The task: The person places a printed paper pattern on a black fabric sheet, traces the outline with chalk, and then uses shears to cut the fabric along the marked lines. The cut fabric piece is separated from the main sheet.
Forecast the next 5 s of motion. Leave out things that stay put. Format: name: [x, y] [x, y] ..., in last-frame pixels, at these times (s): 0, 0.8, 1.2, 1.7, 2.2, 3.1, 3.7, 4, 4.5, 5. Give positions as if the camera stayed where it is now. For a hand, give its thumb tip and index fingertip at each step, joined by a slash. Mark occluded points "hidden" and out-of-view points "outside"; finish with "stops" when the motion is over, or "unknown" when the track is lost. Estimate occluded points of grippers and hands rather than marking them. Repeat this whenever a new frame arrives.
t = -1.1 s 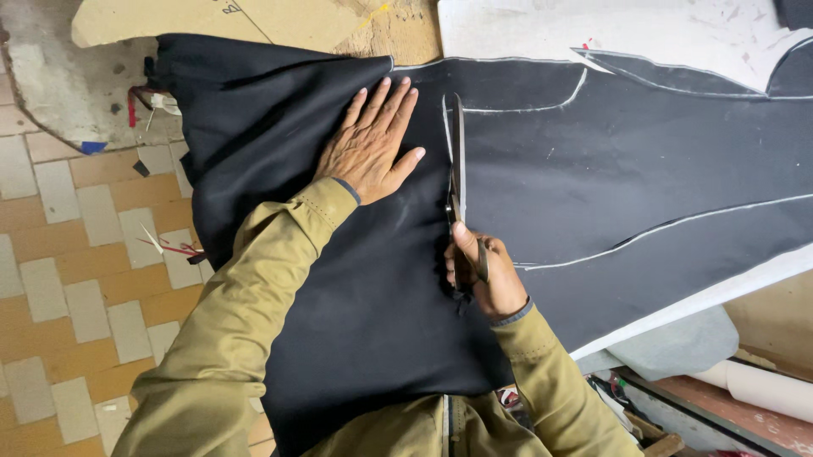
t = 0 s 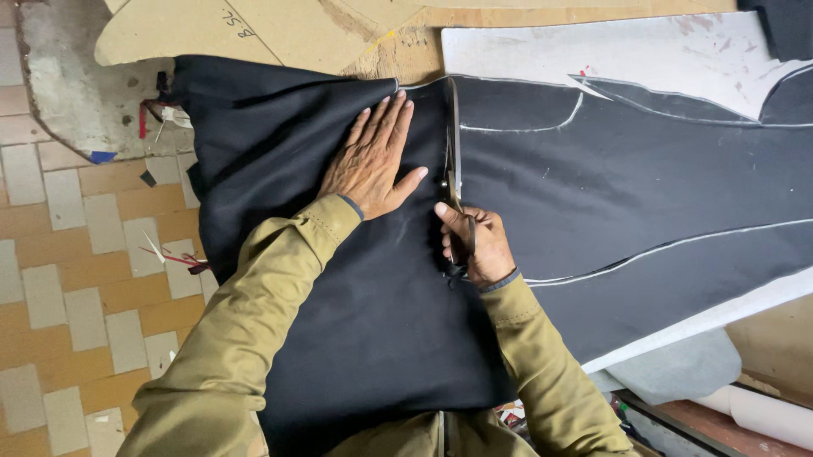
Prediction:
large tailor's shears with brass handles: [453, 188] [455, 166] [550, 283] outside outside outside outside outside outside hidden
black fabric trouser-leg piece with chalk outline: [692, 178] [692, 178] [692, 178] [692, 178] [692, 178] [719, 177] [627, 173] [665, 184] [804, 206] [758, 84]
left hand: [424, 170]/[405, 100] [414, 168]/[401, 103] [413, 172]/[409, 114] [473, 253]/[453, 214] unknown
right hand: [440, 203]/[445, 226] [416, 180]/[431, 204] [496, 296]/[520, 319] [777, 302]/[786, 334] outside outside outside [750, 177]/[759, 176] outside [757, 89]/[789, 41]

